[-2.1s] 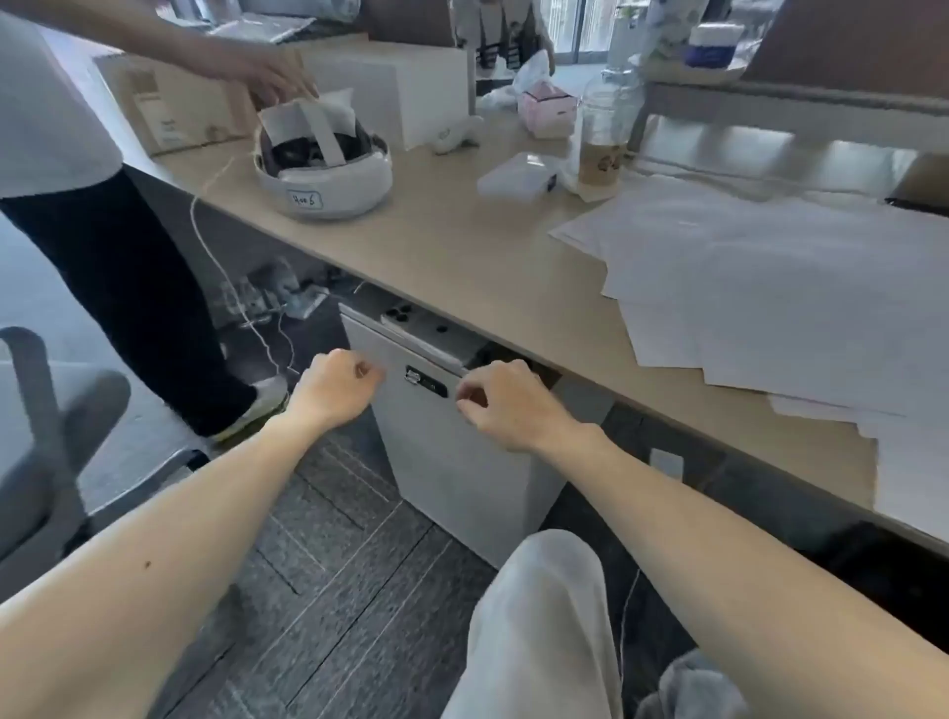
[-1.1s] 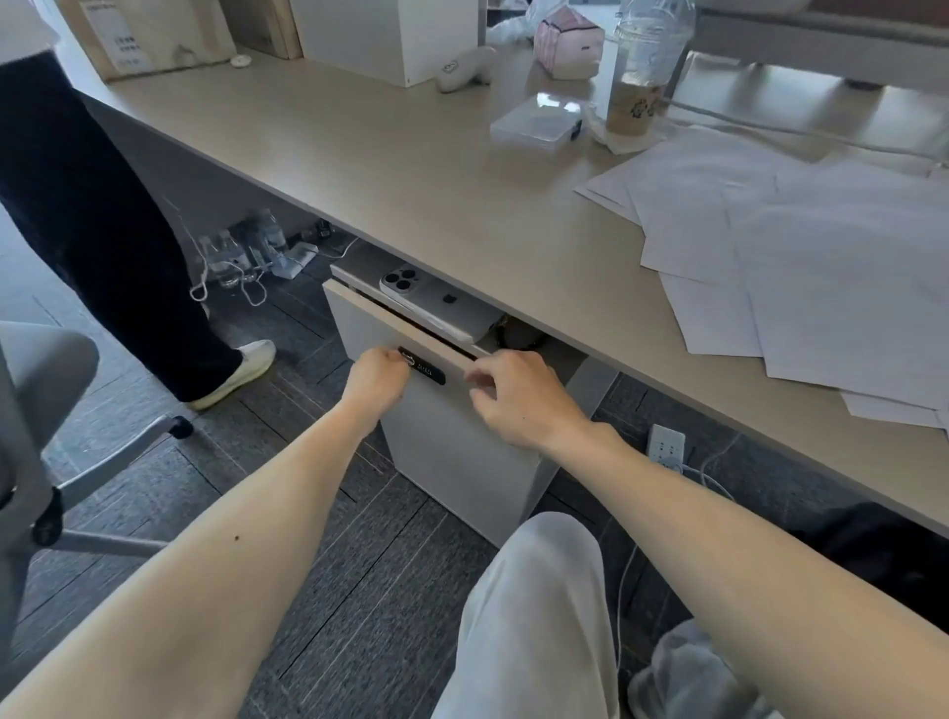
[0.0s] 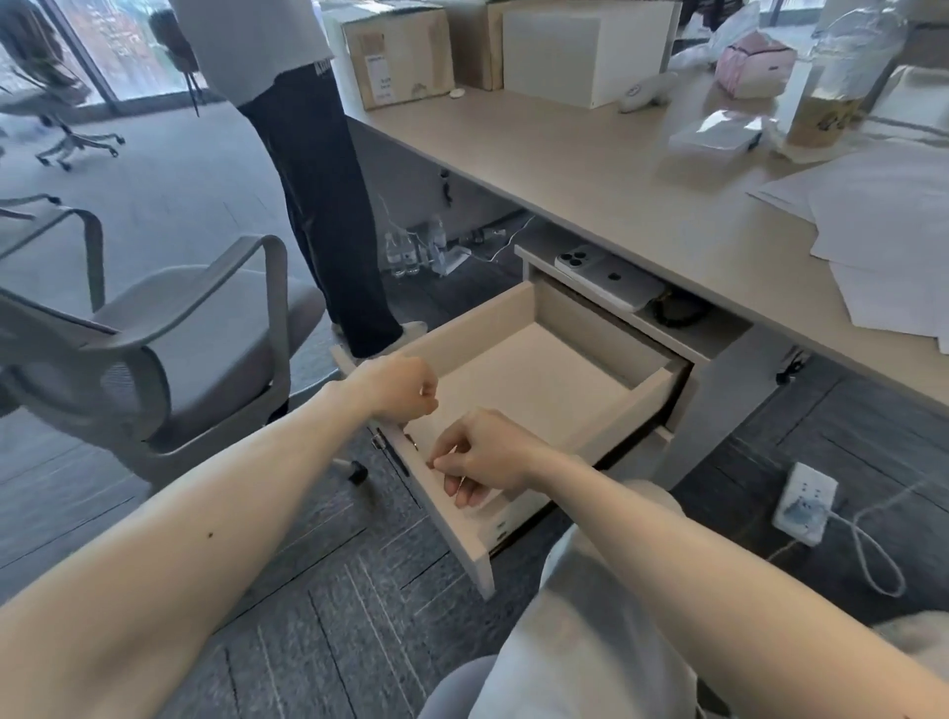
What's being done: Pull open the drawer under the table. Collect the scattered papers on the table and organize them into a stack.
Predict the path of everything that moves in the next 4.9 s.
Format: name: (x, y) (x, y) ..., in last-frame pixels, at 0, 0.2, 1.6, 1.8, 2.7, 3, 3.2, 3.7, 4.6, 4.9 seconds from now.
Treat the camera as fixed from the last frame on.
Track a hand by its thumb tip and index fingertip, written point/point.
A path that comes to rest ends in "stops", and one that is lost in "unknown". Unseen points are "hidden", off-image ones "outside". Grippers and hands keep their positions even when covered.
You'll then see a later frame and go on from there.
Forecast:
stack of white paper sheets: (897, 259) (897, 259) outside outside outside outside outside outside outside outside
left hand: (435, 399)/(420, 409) (429, 390)/(415, 403) outside/(942, 211) outside outside outside outside outside outside outside
right hand: (446, 458)/(439, 468) (439, 448)/(433, 457) outside outside outside outside outside outside outside outside

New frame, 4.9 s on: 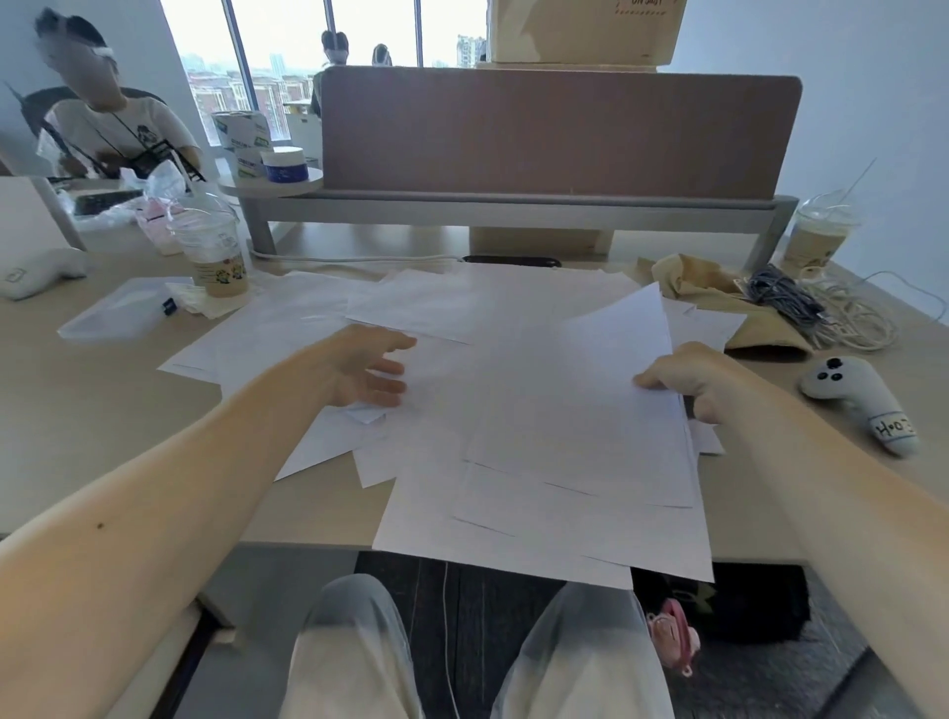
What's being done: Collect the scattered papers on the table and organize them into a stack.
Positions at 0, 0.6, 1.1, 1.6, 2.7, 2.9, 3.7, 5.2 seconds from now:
stack of white paper sheets: (578, 415) (538, 421) (562, 353) (572, 361) (480, 366) (455, 338) (558, 400) (652, 413)
left hand: (417, 350)/(407, 354) (453, 378)/(457, 378) (410, 348)/(419, 313) (410, 318)/(422, 328) (430, 337)/(427, 313) (400, 326)/(399, 312) (487, 356)/(489, 348) (491, 367)/(505, 326)
right hand: (636, 386)/(641, 381) (593, 376)/(591, 368) (597, 325)/(598, 319) (605, 323)/(604, 316) (551, 316)/(557, 303) (602, 374)/(624, 339) (671, 393)/(679, 388) (716, 395)/(707, 386)

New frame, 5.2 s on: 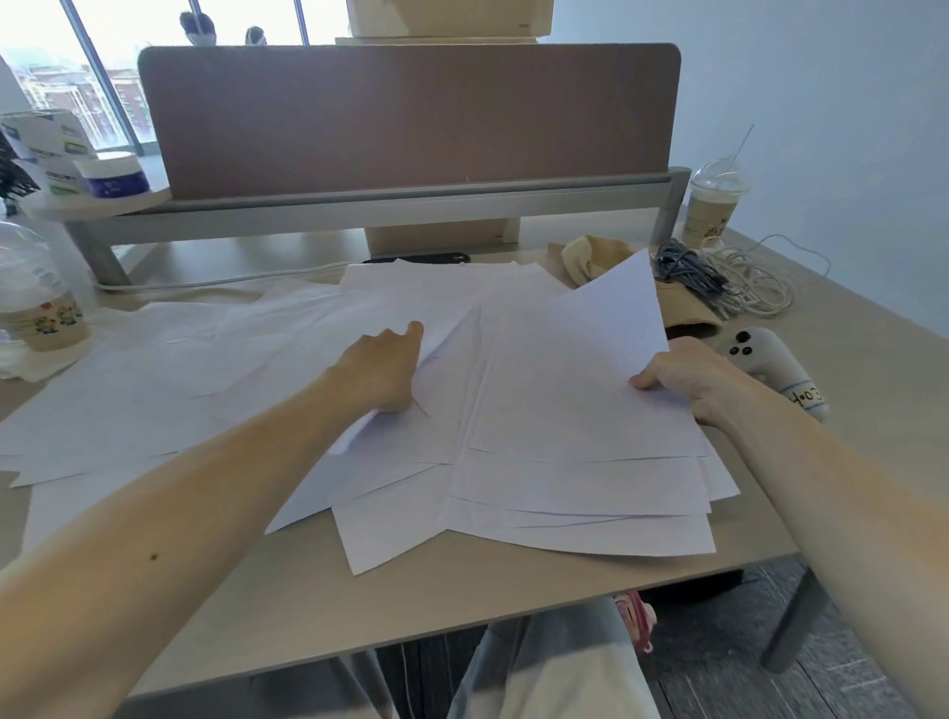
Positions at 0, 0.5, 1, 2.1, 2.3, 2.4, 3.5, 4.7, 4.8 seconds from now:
stack of white paper sheets: (578, 415) (528, 423) (479, 414) (489, 411) (454, 413) (446, 409) (424, 428) (261, 483) (268, 465)
left hand: (398, 392)/(408, 341) (517, 347)/(516, 373) (396, 349)/(394, 338) (452, 365)/(451, 377) (451, 352)/(453, 357) (393, 341)/(383, 330) (397, 289)/(403, 322) (158, 379)/(163, 357) (155, 377)/(128, 354)
right hand: (638, 388)/(629, 378) (553, 314)/(539, 341) (529, 377)/(531, 362) (522, 319)/(509, 341) (488, 355)/(502, 356) (495, 372)/(501, 361) (477, 324)/(477, 348) (305, 400)/(303, 386) (307, 385)/(310, 370)

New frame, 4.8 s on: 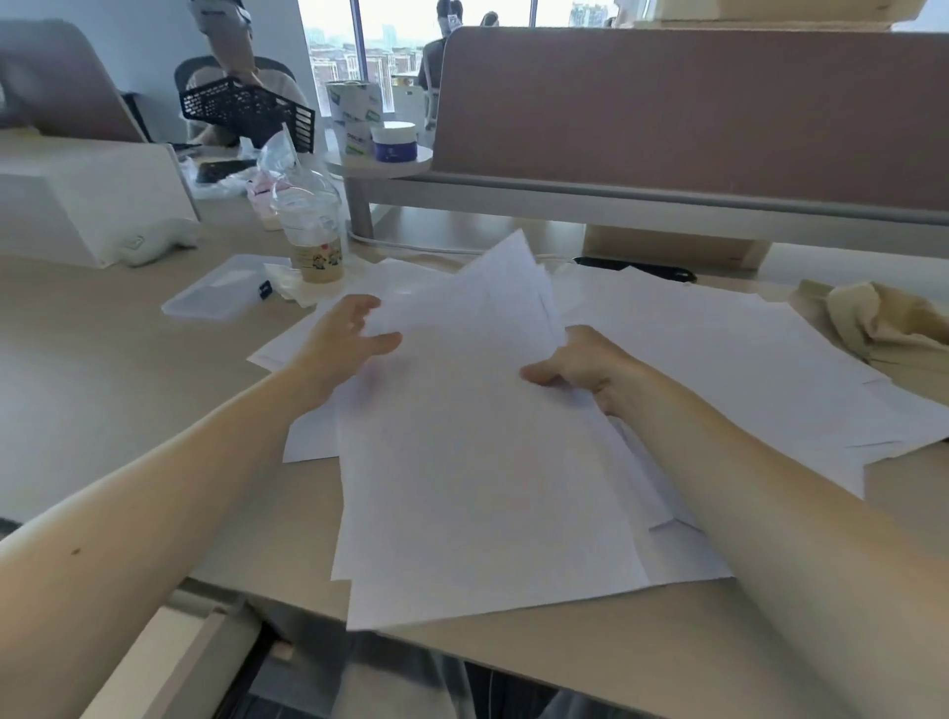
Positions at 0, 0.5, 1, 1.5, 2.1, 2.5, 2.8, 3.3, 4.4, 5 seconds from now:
stack of white paper sheets: (474, 445) (532, 142) (533, 186) (521, 223) (430, 278) (250, 408) (242, 433) (342, 331) stops
bundle of white paper sheets: hidden hidden hidden hidden hidden hidden hidden (554, 356) (608, 320) (583, 334)
left hand: (398, 331)/(380, 305) (462, 220)/(441, 180) (493, 263)/(464, 221) (475, 214)/(436, 177) (392, 261)/(385, 253) (243, 363)/(233, 353) (243, 365)/(202, 317) (537, 331)/(508, 316) (564, 355)/(577, 356) (541, 325)/(537, 308)
right hand: (522, 377)/(523, 361) (599, 164)/(607, 134) (569, 218)/(579, 202) (585, 209)/(590, 195) (502, 236)/(503, 239) (377, 394)/(376, 379) (388, 394)/(384, 380) (671, 378)/(680, 394) (681, 402)/(694, 361) (738, 343)/(751, 350)

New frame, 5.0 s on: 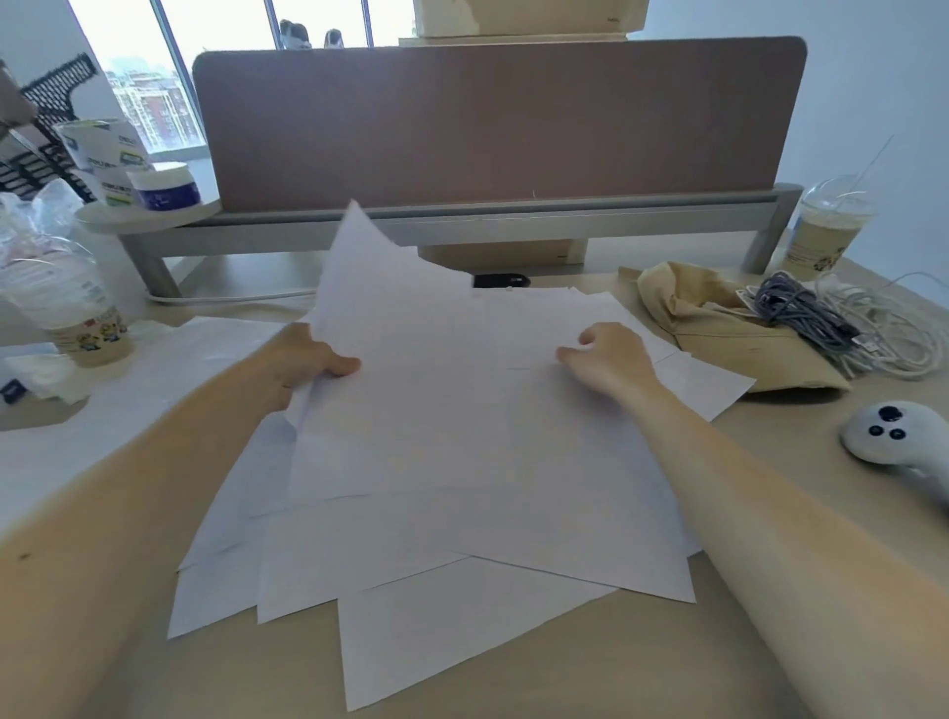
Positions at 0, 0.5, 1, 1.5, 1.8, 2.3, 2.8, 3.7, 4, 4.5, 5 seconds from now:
bundle of white paper sheets: (408, 371) (410, 360) (370, 371) (466, 343) (476, 364) (493, 419) (522, 455) (553, 442) (565, 464) (461, 464) (505, 459)
white paper sheet: (556, 329) (529, 333) (550, 332) (587, 347) (602, 352) (625, 336) hidden hidden hidden hidden hidden
left hand: (361, 370)/(356, 352) (375, 355)/(367, 344) (337, 357)/(334, 345) (430, 313)/(414, 309) (452, 330)/(438, 325) (457, 378)/(451, 367) (401, 399)/(407, 405) (368, 409)/(342, 373) (310, 418)/(262, 392) (362, 424)/(386, 415) (281, 403)/(276, 401)
right hand: (558, 348)/(574, 350) (537, 340)/(564, 347) (607, 345)/(617, 352) (623, 352)/(631, 373) (628, 343)/(644, 361) (560, 379)/(566, 375) (574, 370)/(578, 375) (586, 402)/(601, 395) (593, 402)/(607, 400) (507, 392)/(512, 393) (532, 397)/(557, 384)

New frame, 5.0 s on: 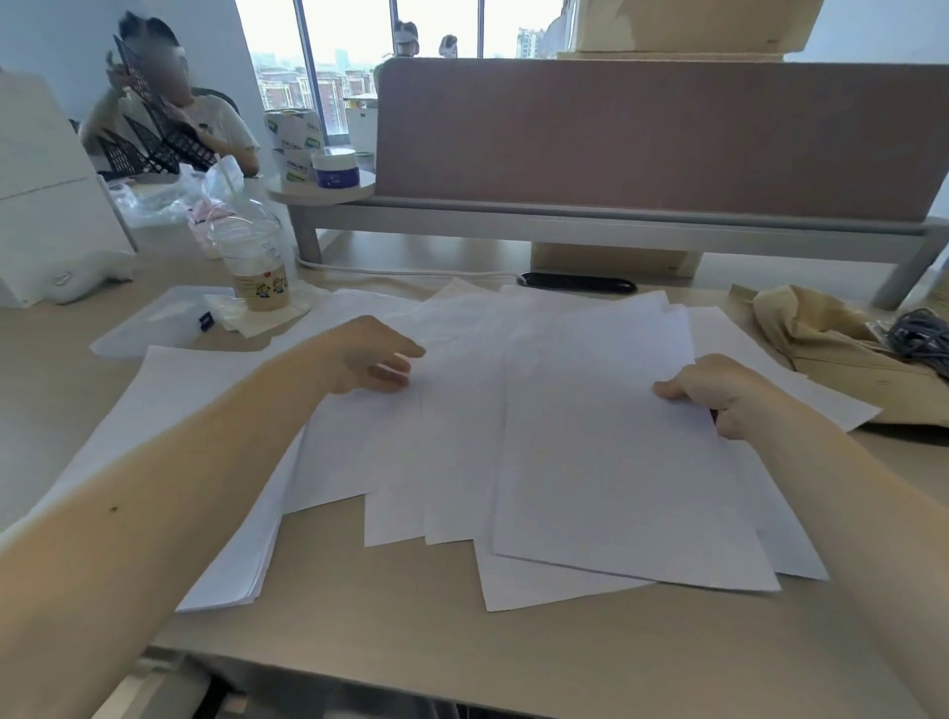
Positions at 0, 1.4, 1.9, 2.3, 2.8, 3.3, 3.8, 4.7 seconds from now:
bundle of white paper sheets: (608, 445) (439, 425) (476, 414) (560, 456) (488, 390) (419, 412) (440, 456) (460, 368)
white paper sheet: hidden hidden (618, 351) (611, 335) (645, 270) (605, 344) (442, 350) (478, 336)
left hand: (422, 360)/(416, 358) (393, 380)/(364, 324) (426, 381)/(435, 368) (509, 401)/(518, 378) (434, 367)/(440, 343) (370, 390)/(386, 365) (382, 381)/(395, 379) (396, 334)/(396, 327)
right hand: (644, 391)/(665, 384) (618, 388)/(661, 377) (638, 421)/(655, 416) (641, 406)/(641, 391) (584, 342)/(585, 371) (627, 339)/(629, 335) (511, 414)/(435, 345) (574, 329)/(606, 315)

